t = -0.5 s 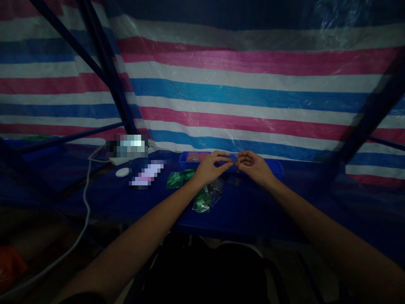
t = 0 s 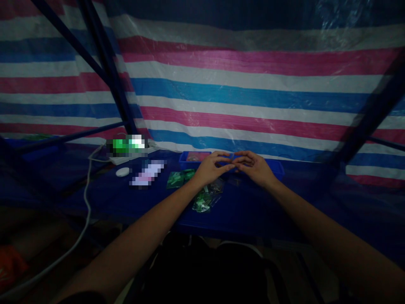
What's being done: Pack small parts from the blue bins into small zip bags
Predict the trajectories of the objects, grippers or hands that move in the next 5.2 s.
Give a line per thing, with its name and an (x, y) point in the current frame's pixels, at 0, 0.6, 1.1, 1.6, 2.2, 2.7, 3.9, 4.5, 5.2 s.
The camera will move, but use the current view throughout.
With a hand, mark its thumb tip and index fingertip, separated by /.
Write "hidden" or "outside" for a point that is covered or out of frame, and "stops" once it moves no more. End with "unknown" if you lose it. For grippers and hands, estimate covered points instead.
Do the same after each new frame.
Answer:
small clear zip bag: (234, 166) (232, 164) (232, 165) (232, 165) (232, 165) (232, 165) (233, 165) (231, 165) (260, 158)
left hand: (233, 166)/(234, 163) (229, 161)/(230, 161) (231, 164)/(233, 165) (231, 163)/(232, 166) (231, 164)/(232, 166) (232, 164)/(233, 164) (231, 163)/(231, 160) (231, 166)/(232, 164) (230, 177)/(233, 171)
right hand: (237, 166)/(236, 156) (236, 163)/(236, 156) (235, 164)/(235, 160) (235, 165)/(235, 161) (235, 165)/(235, 161) (235, 165)/(234, 161) (238, 163)/(233, 161) (234, 165)/(231, 161) (254, 156)/(255, 155)

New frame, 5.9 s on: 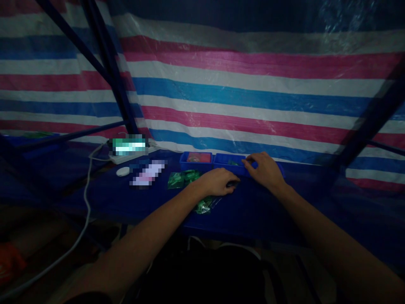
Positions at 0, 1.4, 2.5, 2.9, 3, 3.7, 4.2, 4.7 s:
small clear zip bag: (235, 182) (234, 167) (233, 166) (234, 164) (234, 163) (234, 166) stops
left hand: (233, 189)/(243, 185) (233, 167)/(233, 162) (233, 166)/(233, 159) (234, 168)/(234, 161) (234, 167)/(234, 162) (233, 165)/(234, 163) stops
right hand: (244, 162)/(245, 163) (237, 165)/(237, 160) (235, 171)/(236, 162) (235, 171)/(237, 163) (235, 170)/(237, 163) (235, 168)/(236, 162) (235, 167)/(235, 164) (235, 165)/(235, 165)

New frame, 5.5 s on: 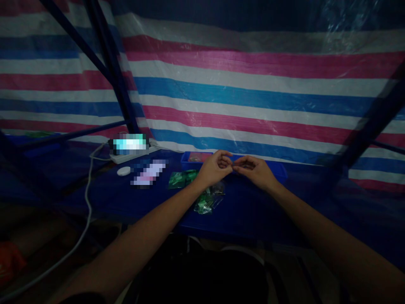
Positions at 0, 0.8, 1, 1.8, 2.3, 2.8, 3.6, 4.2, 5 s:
small clear zip bag: (233, 167) (234, 163) (234, 164) (232, 166) (233, 165) (266, 152) hidden hidden hidden
small clear zip bag: hidden hidden hidden hidden hidden hidden (225, 168) (231, 169) (237, 165)
left hand: (232, 169)/(233, 158) (233, 165)/(230, 157) (233, 166)/(230, 158) (231, 160)/(232, 163) (235, 168)/(231, 158) (230, 184)/(229, 178) (226, 167)/(231, 162) (231, 163)/(235, 155) (235, 169)/(237, 163)
right hand: (236, 169)/(236, 164) (240, 163)/(241, 160) (240, 164)/(241, 159) (237, 170)/(234, 166) (238, 166)/(237, 159) (267, 150)/(264, 148) (248, 160)/(247, 163) (237, 171)/(236, 163) (239, 166)/(238, 160)

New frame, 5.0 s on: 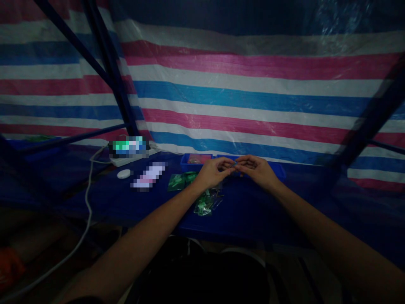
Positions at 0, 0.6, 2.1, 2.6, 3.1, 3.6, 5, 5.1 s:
right hand: (238, 167)/(237, 162) (238, 168)/(238, 161) (238, 171)/(238, 162) (239, 170)/(240, 160) (241, 168)/(242, 158) (238, 174)/(233, 170) (241, 163)/(243, 159) (241, 165)/(242, 160)

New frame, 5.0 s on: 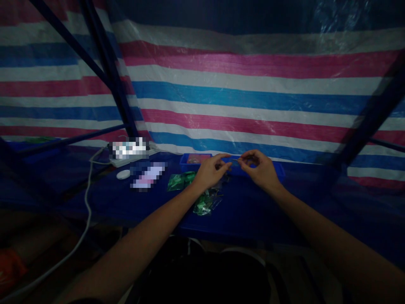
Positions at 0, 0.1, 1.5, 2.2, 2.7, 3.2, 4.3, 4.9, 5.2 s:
small clear zip bag: hidden hidden (226, 179) (233, 169) (233, 166) (232, 167) (233, 168) (232, 167) (228, 170)
left hand: (232, 164)/(233, 157) (233, 163)/(238, 160) (227, 182)/(230, 179) (232, 167)/(232, 169) (231, 171)/(232, 164) (231, 167)/(231, 158) (232, 167)/(232, 168) (229, 159)/(235, 161) (229, 167)/(230, 166)
right hand: (240, 162)/(242, 158) (240, 164)/(241, 160) (250, 159)/(253, 163) (236, 169)/(235, 165) (238, 167)/(237, 162) (236, 168)/(237, 164) (236, 165)/(235, 164) (237, 166)/(235, 165) (233, 171)/(231, 171)

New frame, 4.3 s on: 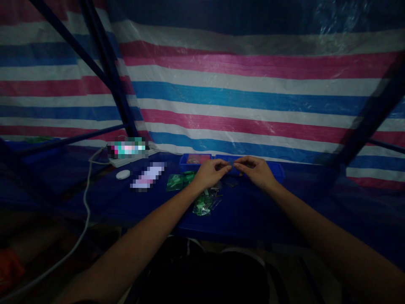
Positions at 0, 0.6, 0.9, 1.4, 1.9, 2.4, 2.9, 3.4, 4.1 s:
small clear zip bag: (232, 169) (232, 168) (228, 170) (230, 169) (232, 167) (235, 165) (240, 163) (248, 160) hidden
left hand: (231, 168)/(231, 168) (228, 160)/(234, 161) (229, 167)/(229, 166) (232, 171)/(229, 161) (229, 164)/(227, 155) (226, 171)/(225, 172) (238, 191)/(237, 181) (237, 188)/(236, 179) (223, 180)/(220, 178)
right hand: (235, 166)/(235, 164) (237, 167)/(234, 165) (232, 172)/(230, 171) (234, 169)/(234, 163) (236, 168)/(237, 163) (239, 165)/(241, 161) (244, 165)/(247, 160) (253, 162)/(249, 159) (255, 163)/(257, 165)

